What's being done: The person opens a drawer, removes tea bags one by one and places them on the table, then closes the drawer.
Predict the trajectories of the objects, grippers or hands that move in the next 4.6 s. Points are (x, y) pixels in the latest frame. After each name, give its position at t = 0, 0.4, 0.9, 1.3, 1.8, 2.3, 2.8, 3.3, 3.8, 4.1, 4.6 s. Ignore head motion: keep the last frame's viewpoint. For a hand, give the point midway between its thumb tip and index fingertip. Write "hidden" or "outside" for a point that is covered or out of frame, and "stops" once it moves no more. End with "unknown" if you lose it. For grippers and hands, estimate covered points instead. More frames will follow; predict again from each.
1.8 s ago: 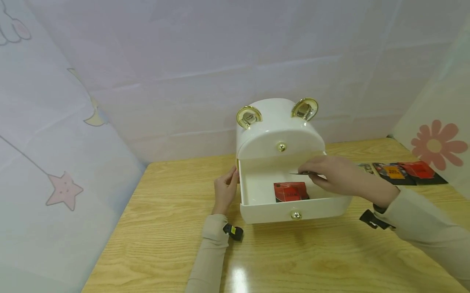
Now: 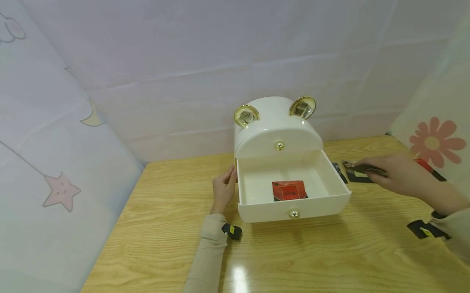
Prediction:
teal and black tea bag: hidden (352, 188) (352, 195) (351, 200) (351, 207) stops

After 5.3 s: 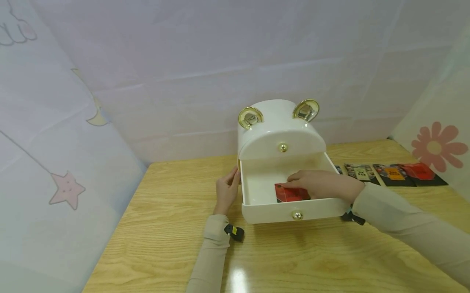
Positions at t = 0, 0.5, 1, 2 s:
bright red and black tea bag: (291, 193) (292, 192) (293, 191) (299, 181)
right hand: (303, 189) (297, 195) (295, 195) (307, 185)

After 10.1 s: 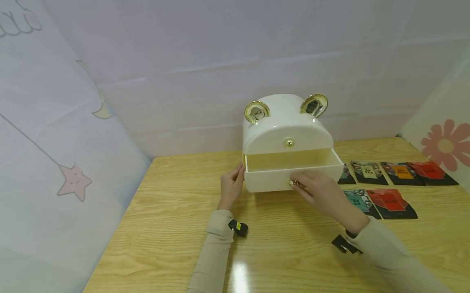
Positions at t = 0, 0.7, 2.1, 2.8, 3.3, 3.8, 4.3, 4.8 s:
white rectangular drawer with gold knob: (292, 173) (291, 167) (288, 162) stops
white curved drawer with gold knob: hidden (283, 183) (283, 183) (281, 180) (281, 180) (285, 181) (289, 187) (291, 191)
right hand: (296, 184) (292, 173) (292, 168) (287, 187) (288, 186) (290, 193) (292, 202) (293, 209)

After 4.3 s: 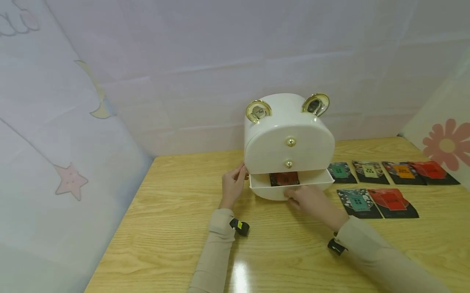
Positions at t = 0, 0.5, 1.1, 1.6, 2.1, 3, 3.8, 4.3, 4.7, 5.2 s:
white curved drawer with gold knob: (290, 186) (292, 190) (293, 195) (295, 198) (296, 202) stops
dark red and black tea bag: (284, 179) (284, 179) (284, 179) (284, 179) (284, 179) (287, 200) (287, 198) (289, 190) (296, 190) (309, 188)
right hand: (293, 201) (295, 207) (298, 216) (299, 221) (300, 227) (296, 207) (292, 201) (294, 191) (301, 193) (314, 189)

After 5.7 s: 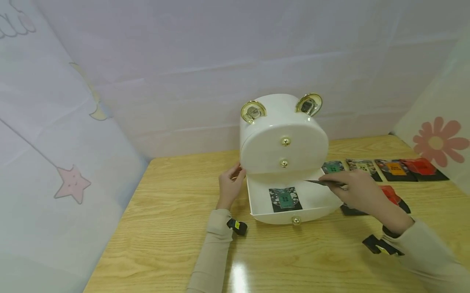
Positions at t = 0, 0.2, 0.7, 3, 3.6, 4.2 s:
dark red and black tea bag: (325, 182) (337, 182) (376, 180) (415, 199) (419, 200) (424, 201)
right hand: (330, 184) (341, 183) (373, 181) (425, 201) (383, 191) (331, 191)

